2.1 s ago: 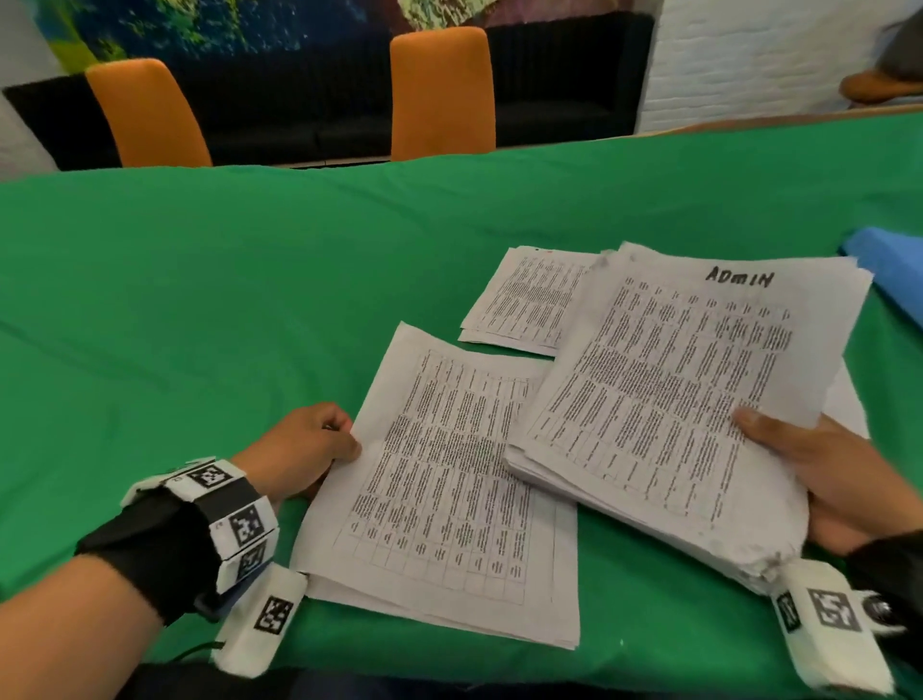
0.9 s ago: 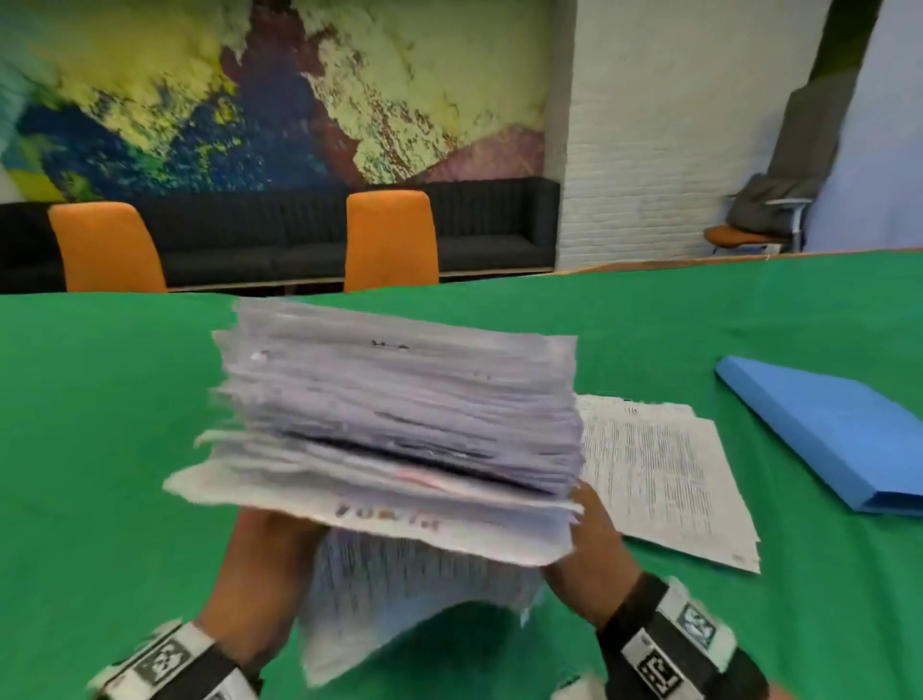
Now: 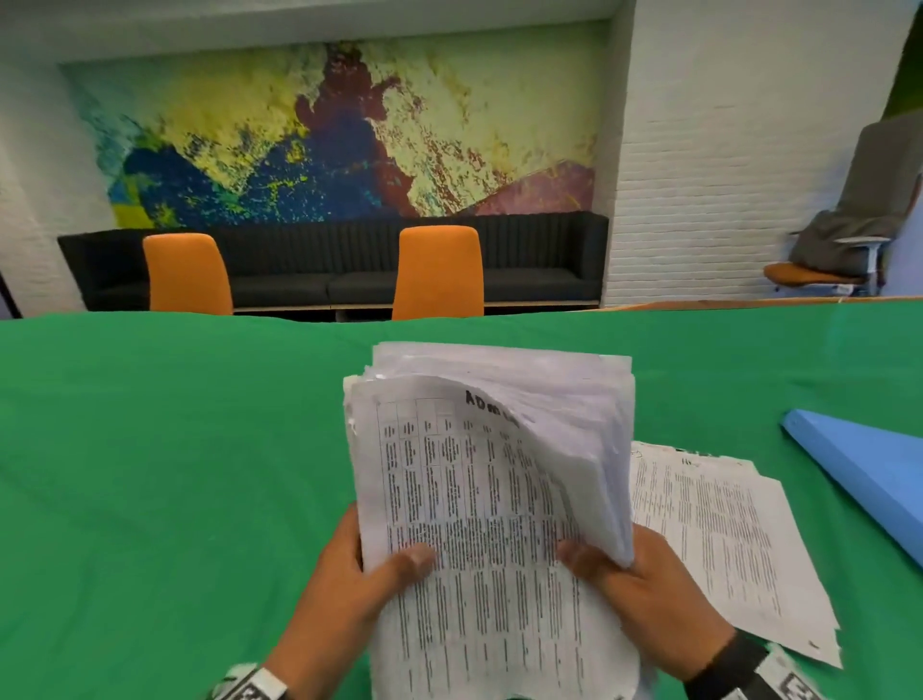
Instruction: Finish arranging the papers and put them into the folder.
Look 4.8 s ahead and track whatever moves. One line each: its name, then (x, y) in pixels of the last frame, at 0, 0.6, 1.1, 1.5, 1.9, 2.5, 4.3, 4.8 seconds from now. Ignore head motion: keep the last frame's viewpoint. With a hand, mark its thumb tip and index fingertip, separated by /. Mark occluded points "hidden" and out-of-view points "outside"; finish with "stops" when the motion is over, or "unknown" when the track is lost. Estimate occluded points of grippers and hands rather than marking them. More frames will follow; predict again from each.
thick paper stack marked ADMIN: (493, 527) (534, 541) (603, 551) (698, 566) (697, 560) (706, 560) (477, 468) (481, 505)
printed sheets with red label: hidden hidden hidden (539, 465) (547, 462) (462, 552) hidden hidden
left hand: (445, 556)/(409, 497) (446, 459)/(447, 394) (530, 496)/(497, 425) (502, 466)/(470, 451) (518, 450)/(492, 459) (412, 544)/(398, 516) (405, 472)/(389, 433) (413, 553)/(381, 481)
right hand: (566, 552)/(557, 561) (578, 582)/(584, 500) (658, 549)/(644, 546) (754, 580)/(748, 578) (755, 577)/(748, 576) (760, 577)/(754, 571) (534, 516)/(532, 485) (519, 593)/(523, 487)

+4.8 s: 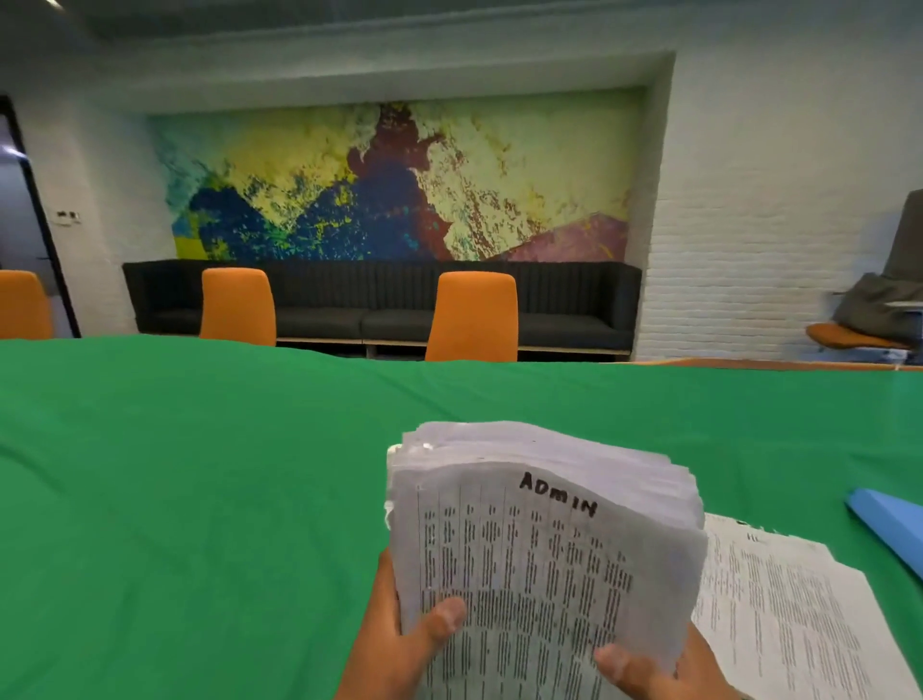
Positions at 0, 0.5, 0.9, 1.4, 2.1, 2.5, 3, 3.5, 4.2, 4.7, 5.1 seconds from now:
thick paper stack marked ADMIN: (541, 570) (537, 551) (544, 594) (542, 585) (530, 589) (525, 592) (526, 593) (506, 579) outside outside (846, 685)
printed sheets with torn top edge: (793, 613) (793, 613) (793, 613) (793, 613) (793, 613) (793, 613) (793, 613) (793, 613) (741, 589) (718, 551) (628, 598)
left hand: (476, 618)/(435, 533) (421, 673)/(391, 556) (469, 532)/(481, 439) (484, 603)/(441, 503) (467, 584)/(422, 513) (461, 596)/(428, 527) (475, 591)/(434, 539) (459, 578)/(435, 540) (696, 564)/(654, 553) (632, 523)/(623, 518) unknown
right hand: (580, 674)/(584, 554) (604, 665)/(600, 564) (604, 594)/(604, 564) (603, 592)/(598, 565) (608, 541)/(637, 494) (625, 528)/(689, 421) (623, 552)/(675, 418) (566, 629)/(567, 605) outside outside unknown

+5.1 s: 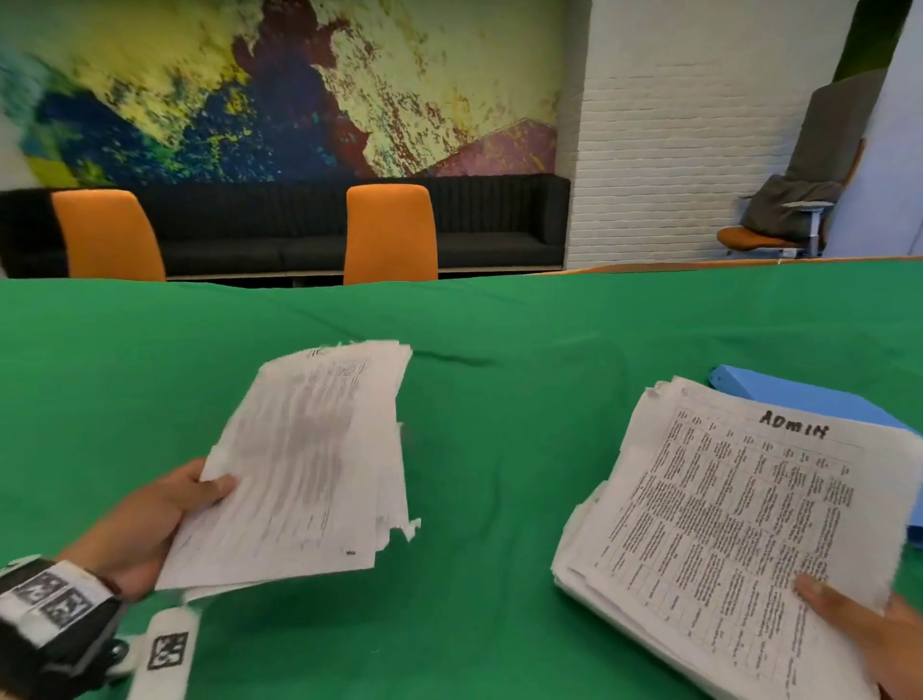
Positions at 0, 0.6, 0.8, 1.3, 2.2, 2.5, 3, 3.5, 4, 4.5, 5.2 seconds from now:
thick paper stack marked ADMIN: (654, 526) (524, 516) (470, 538) (490, 546) (421, 537) (388, 502) (347, 434) (350, 460) (358, 456) (339, 470) (350, 478)
printed sheets with torn top edge: (474, 483) (220, 617) (195, 624) (156, 631) (192, 532) hidden hidden hidden hidden hidden hidden

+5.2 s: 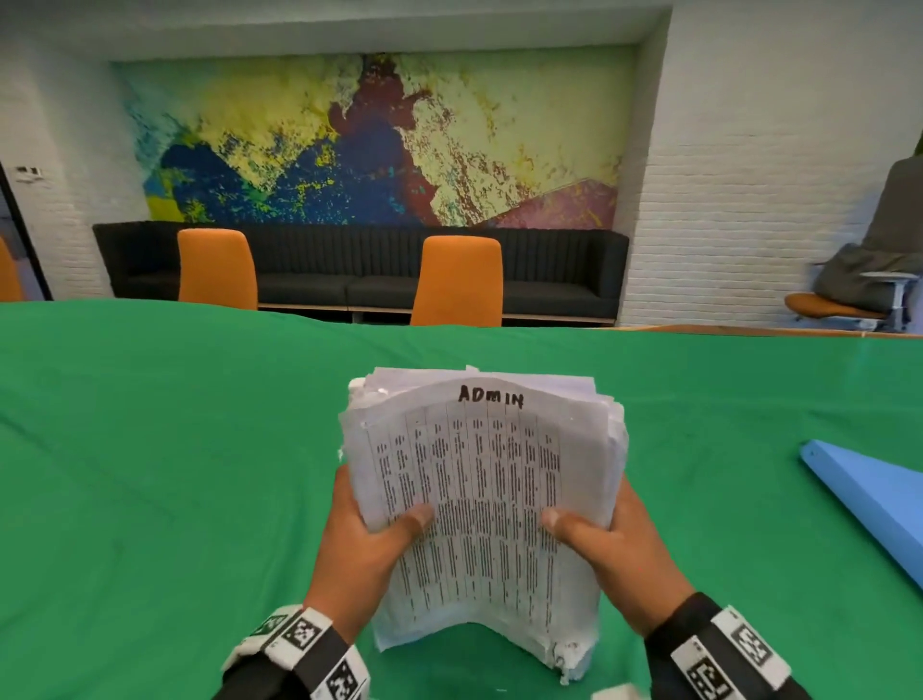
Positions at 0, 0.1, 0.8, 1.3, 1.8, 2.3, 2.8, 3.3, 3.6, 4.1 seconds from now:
thick paper stack marked ADMIN: (486, 512) (483, 517) (487, 520) (487, 530) (486, 529) (488, 530) (488, 532) (481, 529) (491, 531) (483, 462)
left hand: (431, 512)/(399, 469) (429, 499)/(387, 448) (416, 444)/(373, 342) (392, 456)/(423, 387) (408, 444)/(409, 376) (416, 454)/(396, 390) (414, 453)/(390, 419) (389, 427)/(393, 421) (408, 411)/(394, 409) (426, 471)/(413, 449)
right hand: (545, 524)/(545, 466) (544, 517)/(554, 456) (575, 455)/(562, 373) (565, 470)/(569, 412) (569, 467)/(565, 387) (567, 465)/(571, 382) (565, 467)/(570, 388) (552, 468)/(580, 368) (535, 539)/(542, 499) (528, 468)/(524, 456)

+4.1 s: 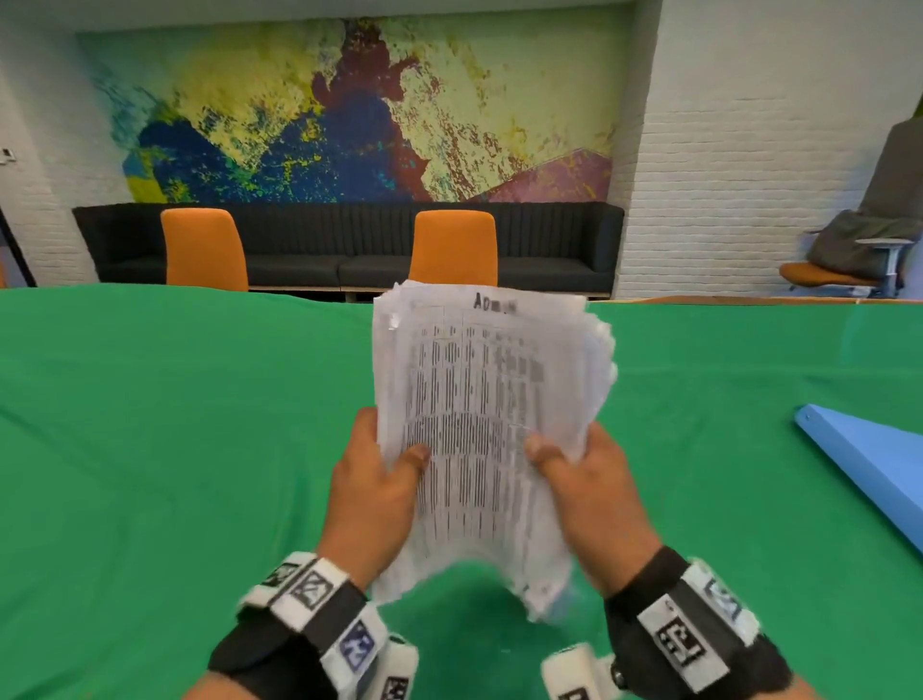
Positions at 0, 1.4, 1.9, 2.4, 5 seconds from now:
thick paper stack marked ADMIN: (483, 433) (470, 476) (472, 474) (459, 555) hidden
left hand: (426, 443)/(412, 422) (406, 529)/(404, 485) (407, 523)/(399, 482) (405, 560)/(377, 538) unknown
right hand: (529, 438)/(525, 426) (522, 531)/(525, 521) (515, 530)/(519, 513) (523, 552)/(511, 574) (567, 652)/(559, 640)

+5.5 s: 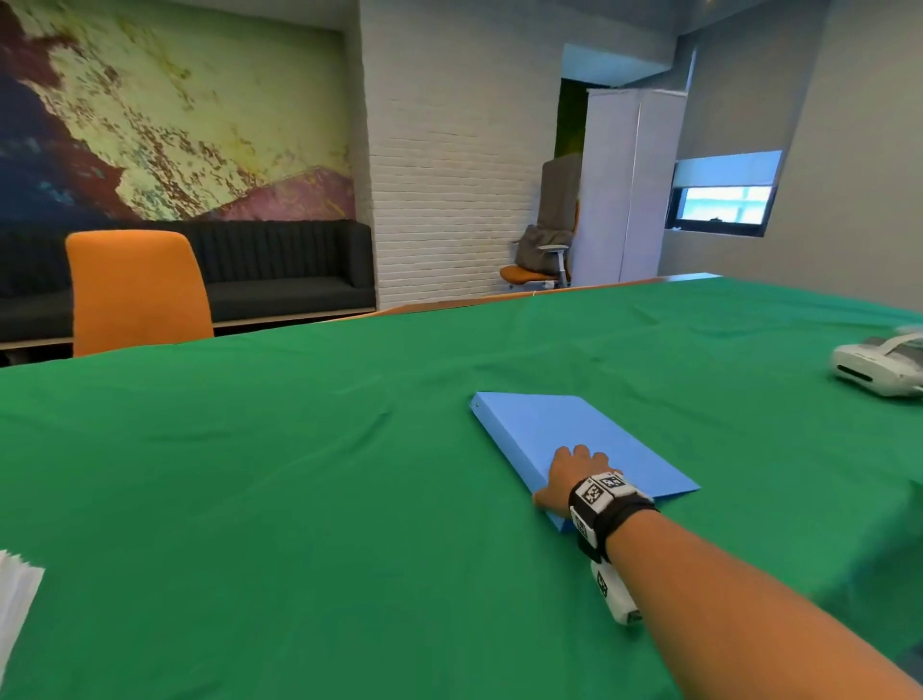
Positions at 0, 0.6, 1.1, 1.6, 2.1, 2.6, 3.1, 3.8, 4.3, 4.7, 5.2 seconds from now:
thick paper stack marked ADMIN: (14, 599) (14, 599) (14, 599) (14, 599) outside outside outside outside outside outside outside
blue folder: (577, 445) (405, 460) (235, 644) (221, 604) (245, 601) stops
right hand: (537, 497)/(563, 462) (432, 527)/(420, 469) (251, 653)/(306, 588) outside/(301, 610) outside outside outside outside outside outside outside

